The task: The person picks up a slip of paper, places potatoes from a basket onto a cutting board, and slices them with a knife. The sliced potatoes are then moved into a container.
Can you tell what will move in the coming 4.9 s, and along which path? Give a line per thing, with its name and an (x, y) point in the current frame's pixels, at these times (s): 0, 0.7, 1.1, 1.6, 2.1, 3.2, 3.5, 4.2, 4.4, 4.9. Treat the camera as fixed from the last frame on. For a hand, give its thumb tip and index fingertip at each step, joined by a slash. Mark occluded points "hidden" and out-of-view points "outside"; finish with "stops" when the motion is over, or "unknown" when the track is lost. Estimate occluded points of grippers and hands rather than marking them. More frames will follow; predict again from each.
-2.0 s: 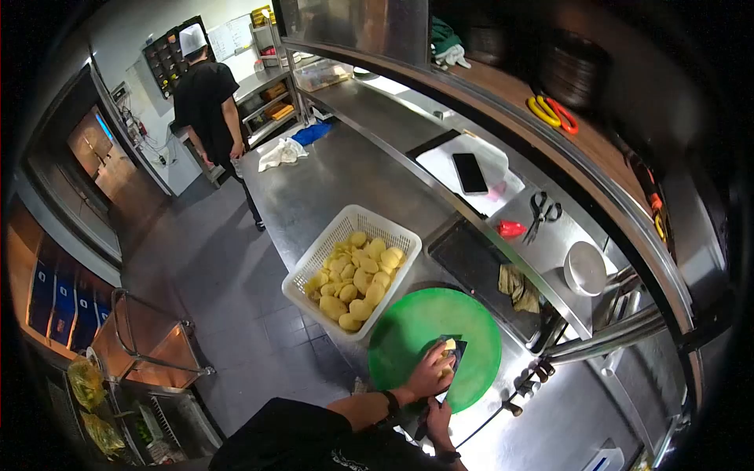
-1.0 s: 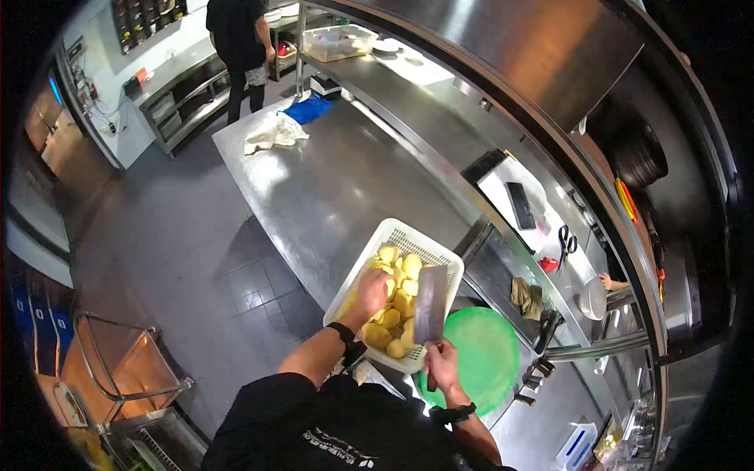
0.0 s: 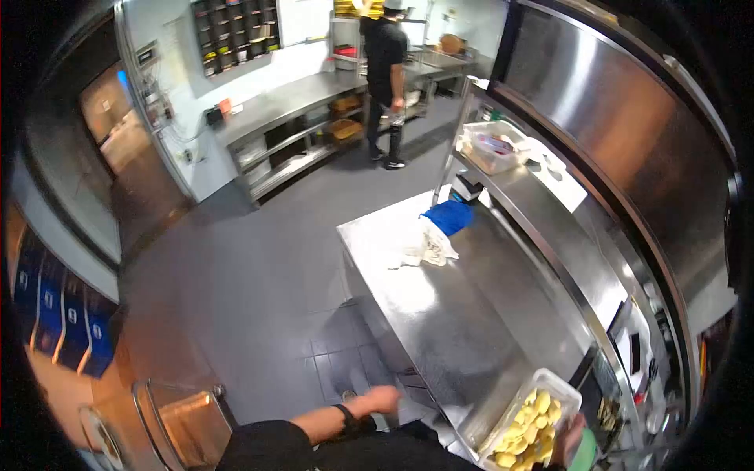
white paper slip: hidden hidden hidden (439, 194) (432, 196) (390, 234) (387, 239) (387, 239) (387, 239) hidden
left hand: (394, 405)/(397, 400) (283, 350)/(282, 352) (285, 331)/(285, 335) (272, 319)/(272, 325) (274, 323)/(275, 329) (284, 305)/(283, 311) (281, 303)/(279, 307) (430, 387)/(434, 383) (490, 444)/(494, 440) (530, 445)/(541, 432)
right hand: (569, 414)/(574, 409) (457, 203)/(461, 203) (467, 187)/(466, 189) (450, 170)/(449, 174) (444, 168)/(442, 171) (404, 235)/(407, 233) (420, 283)/(424, 284) outside outside outside

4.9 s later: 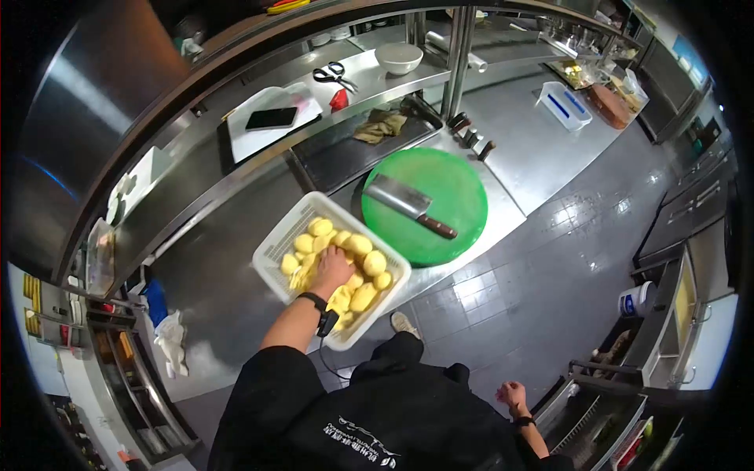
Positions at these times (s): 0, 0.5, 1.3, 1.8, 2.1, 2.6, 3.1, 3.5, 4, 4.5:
cleaver with dark wooden handle: (405, 201) (405, 201) (433, 178) (456, 167) stops
large peeled potato: hidden (328, 250) (407, 196) (414, 190) stops
oval peeled potato: hidden hidden hidden hidden hidden (303, 258) (392, 202) (391, 208) stops
left hand: (351, 268)/(340, 250) (355, 263)/(325, 240) (419, 200)/(408, 180) (325, 246)/(312, 240) (320, 281)/(306, 278) (318, 253)/(295, 253) (400, 207)/(384, 193) (351, 295)/(343, 293) (365, 286)/(340, 279) (370, 290)/(352, 286)
right hand: (504, 383)/(502, 386) (510, 288)/(510, 289) (469, 197)/(468, 193) (473, 203)/(474, 191) stops

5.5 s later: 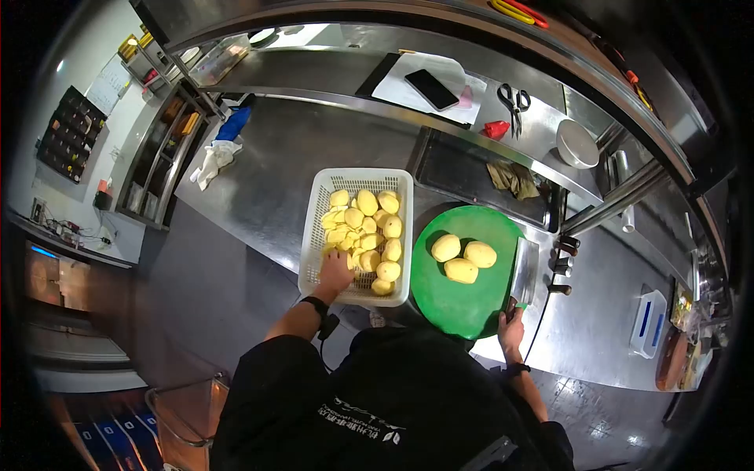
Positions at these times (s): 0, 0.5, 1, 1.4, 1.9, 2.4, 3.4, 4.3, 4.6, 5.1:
cleaver with dark wooden handle: (523, 278) (523, 278) (525, 278) (524, 278) (525, 278) (524, 276) (524, 278) (524, 278) (525, 278) (523, 300)
small round peeled potato: hidden hidden (367, 252) (471, 224) (479, 230) stops
medium peeled potato: hidden hidden hidden hidden hidden (382, 228) (437, 273) (437, 280) stops
left hand: (352, 270)/(345, 253) (374, 271)/(379, 253) (375, 264)/(367, 246) (475, 238)/(470, 215) (467, 232)/(462, 212) (390, 231)/(386, 222) (437, 285)/(451, 266) (426, 297)/(434, 282) (406, 228)/(404, 218) (396, 229)/(379, 211)
right hand: (503, 314)/(514, 309) (502, 314)/(514, 308) (503, 315)/(514, 312) (502, 315)/(514, 312) (502, 316)/(515, 310) (503, 315)/(514, 308) (503, 315)/(515, 311) (503, 314)/(515, 307) (506, 317)/(514, 313) (507, 345)/(510, 348)

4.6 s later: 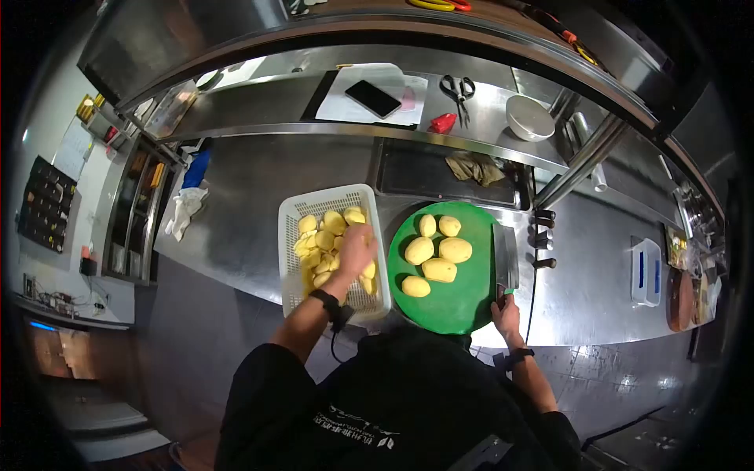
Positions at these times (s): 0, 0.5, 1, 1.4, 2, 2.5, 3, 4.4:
cleaver with dark wooden handle: (505, 261) (506, 285) (510, 305) (521, 287) (505, 301) (501, 303) (493, 294) (511, 315)
plump peeled potato: hidden (357, 234) (430, 250) (485, 292) (480, 290) (479, 289) (481, 291) (493, 285)
left hand: (374, 240)/(370, 231) (367, 243)/(347, 229) (432, 268)/(432, 236) (482, 305)/(487, 286) (479, 304)/(480, 292) (479, 304)/(478, 292) (483, 303)/(483, 289) (493, 285)/(504, 279)
right hand: (494, 304)/(502, 298) (500, 332)/(505, 334) (525, 335)/(512, 344) (530, 322)/(525, 322) (530, 331)/(532, 324) (521, 334)/(526, 329) (512, 324)/(514, 320) (527, 346)/(530, 338)

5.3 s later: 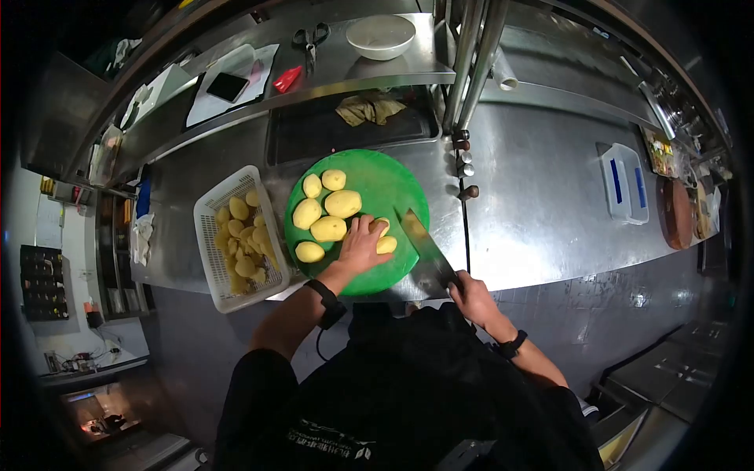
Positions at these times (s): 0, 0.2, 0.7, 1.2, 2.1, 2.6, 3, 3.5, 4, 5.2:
cleaver with dark wooden handle: (429, 251) (406, 236) (399, 240) (392, 238) (386, 238) (387, 239) (385, 237) (387, 240) (386, 239) (387, 233)
left hand: (386, 256)/(385, 223) (389, 256)/(380, 223) (382, 256)/(373, 232) (381, 251)/(376, 244) (381, 251)/(373, 244) (380, 255)/(374, 247) (380, 254)/(373, 247) (379, 257)/(375, 244) (298, 267)/(281, 253) (333, 231)/(314, 207)
right hand: (450, 286)/(457, 281) (434, 271)/(437, 265) (429, 269)/(433, 264) (431, 272)/(429, 264) (422, 272)/(422, 266) (424, 274)/(423, 265) (417, 274)/(419, 264) (416, 270)/(409, 255) (416, 268)/(412, 253) (415, 270)/(417, 256)

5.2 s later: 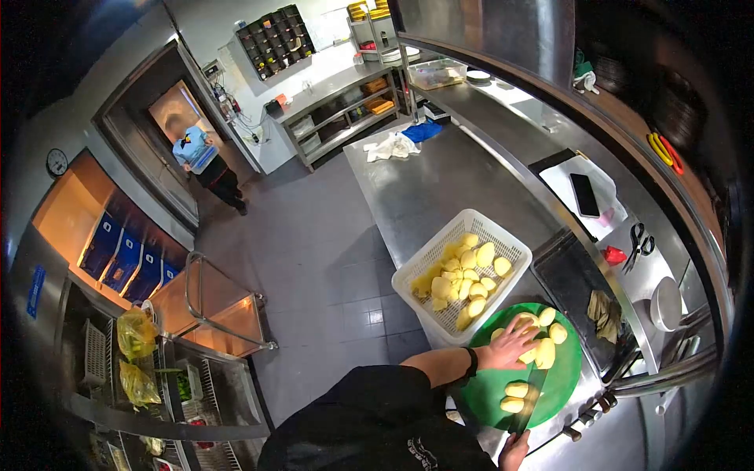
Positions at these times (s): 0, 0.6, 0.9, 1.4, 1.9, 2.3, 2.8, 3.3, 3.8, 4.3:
cleaver with dark wooden handle: (530, 400) (526, 404) (527, 403) (527, 402) (540, 397) (507, 350) (491, 299) (549, 403) (526, 412) (531, 408)
small batch of potato slices: hidden hidden hidden hidden (543, 400) (517, 350) (451, 290) hidden hidden hidden
left hand: (525, 366)/(538, 342) (509, 414)/(522, 400) (509, 413)/(524, 397) (501, 404)/(513, 391) (511, 376)/(518, 364) (521, 413)/(554, 383) (464, 305)/(471, 280) (511, 378)/(520, 370) (515, 388)/(522, 381) (526, 396)/(530, 394)
right hand: (510, 436)/(519, 430) (512, 434)/(519, 430) (514, 434)/(519, 433) (514, 435)/(519, 434) (532, 443)/(547, 427) (529, 412)/(540, 392) (512, 326)/(510, 317) (531, 438)/(531, 445) (507, 448)/(510, 450) (514, 439)/(517, 442)

